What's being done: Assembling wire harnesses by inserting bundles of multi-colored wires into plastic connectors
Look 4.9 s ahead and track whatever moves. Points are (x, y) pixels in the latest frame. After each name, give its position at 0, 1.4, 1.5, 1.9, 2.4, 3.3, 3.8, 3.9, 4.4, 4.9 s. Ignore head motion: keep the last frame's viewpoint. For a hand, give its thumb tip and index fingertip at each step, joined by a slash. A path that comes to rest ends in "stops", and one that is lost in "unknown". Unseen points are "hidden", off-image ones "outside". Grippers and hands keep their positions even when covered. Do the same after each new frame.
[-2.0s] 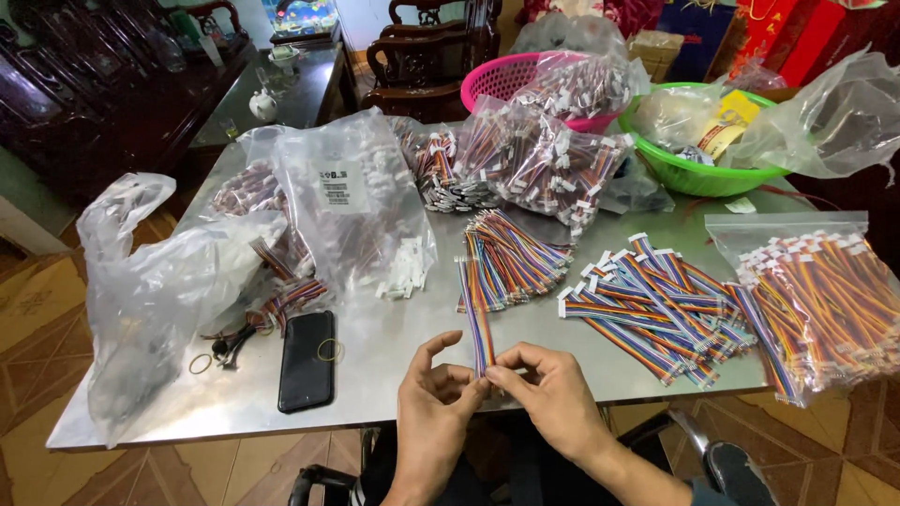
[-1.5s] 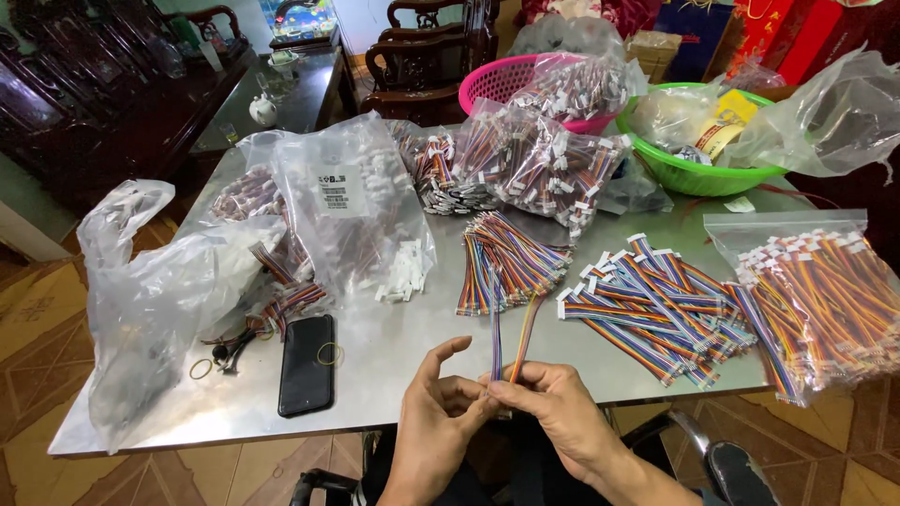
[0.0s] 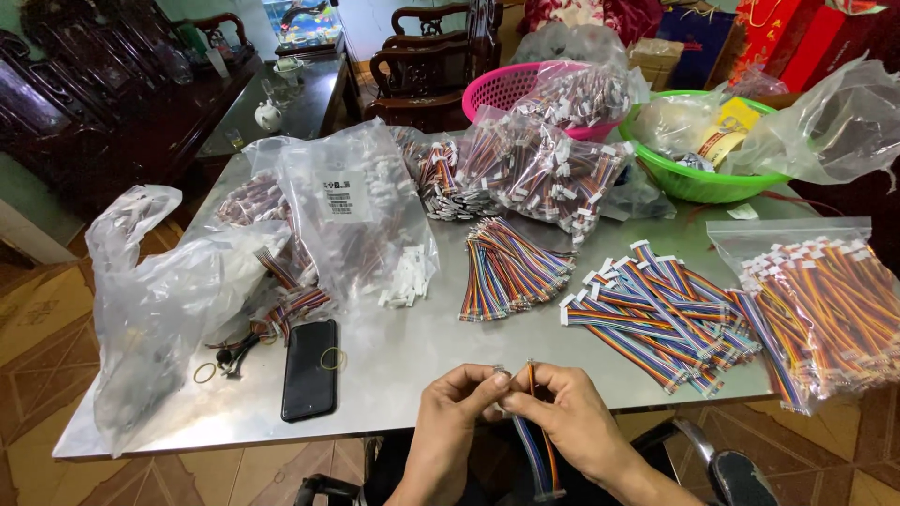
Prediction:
multi-colored ribbon wire harness: (534, 437) (552, 393) (530, 360) (517, 359) (512, 373) (515, 370) (505, 372) (505, 370) (506, 369) (498, 365)
left hand: (508, 377)/(504, 383) (442, 331)/(437, 328) (465, 350)/(468, 347) (482, 362)/(480, 361) (482, 360)/(493, 346) (485, 376)/(493, 350) (486, 374)/(496, 354) (486, 372)/(494, 352) (487, 373)/(499, 355) (481, 362)/(488, 343)
right hand: (498, 396)/(515, 410) (515, 360)/(521, 375) (508, 357)/(530, 374) (503, 366)/(520, 384) (502, 376)/(510, 395) (506, 380)/(519, 394) (500, 374)/(508, 395) (501, 371)/(510, 390) (502, 376)/(510, 394) (495, 370)/(501, 380)

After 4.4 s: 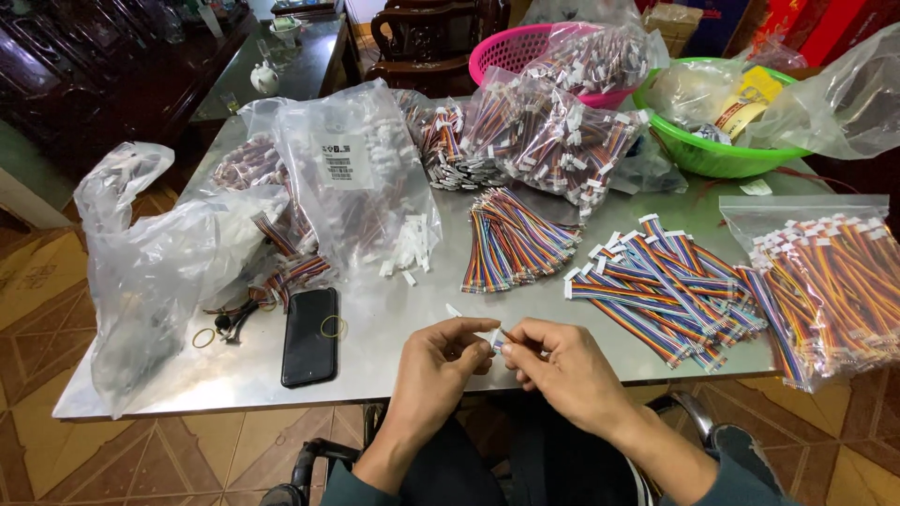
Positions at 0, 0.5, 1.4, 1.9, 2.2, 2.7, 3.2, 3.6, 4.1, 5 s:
multi-colored ribbon wire harness: (508, 342) (500, 337) (502, 333) (491, 337) (490, 342) (511, 326) (488, 312) (491, 319) (472, 308) (514, 349)
small white plastic connector: (495, 339) (486, 325) (487, 324) (482, 325) (487, 327) (506, 257) (474, 245) (474, 252) (455, 245) (496, 286)
left hand: (489, 345)/(501, 327) (483, 333)/(491, 315) (480, 322)/(479, 343) (473, 321)/(472, 346) (477, 322)/(474, 350) (527, 380)/(523, 396) (510, 369)/(494, 387) (511, 374)/(502, 389) (497, 357)/(486, 378) (543, 415)/(529, 421)
right hand: (504, 348)/(511, 366) (497, 342)/(503, 352) (489, 338)/(489, 343) (485, 337)/(488, 352) (485, 342)/(491, 360) (515, 289)/(508, 300) (493, 355)/(499, 364) (517, 280)/(506, 283) (485, 352)/(487, 358) (509, 306)/(509, 309)

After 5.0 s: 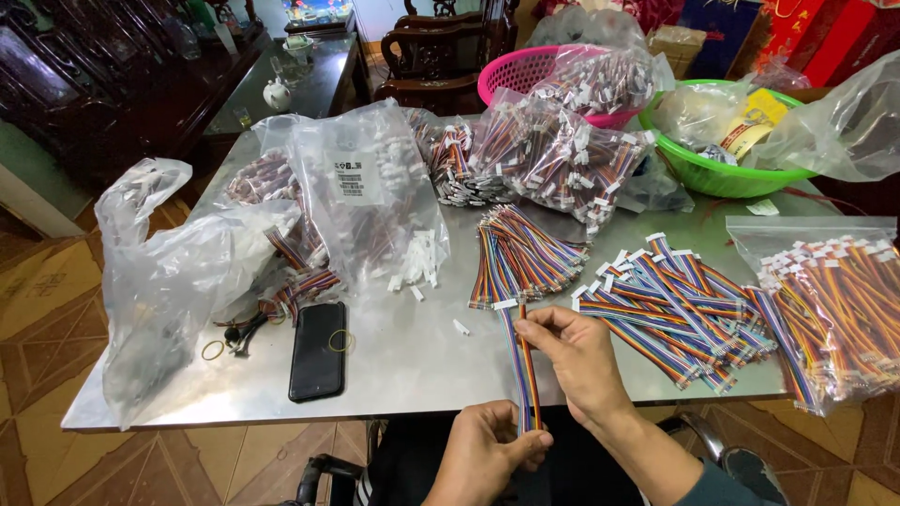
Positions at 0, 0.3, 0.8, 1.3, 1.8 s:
multi-colored ribbon wire harness: (523, 368) (531, 412) (536, 412) (545, 408) (550, 428)
small white plastic connector: (505, 304) (480, 343) (484, 365) stops
left hand: (552, 435)/(537, 441) (508, 358)/(480, 319) (501, 358)/(494, 341) (482, 365)/(482, 352) (483, 360)/(479, 349)
right hand: (518, 325)/(518, 327) (507, 354)/(508, 363) (498, 354)/(502, 367) (514, 351)/(514, 358) (506, 369)/(510, 379)

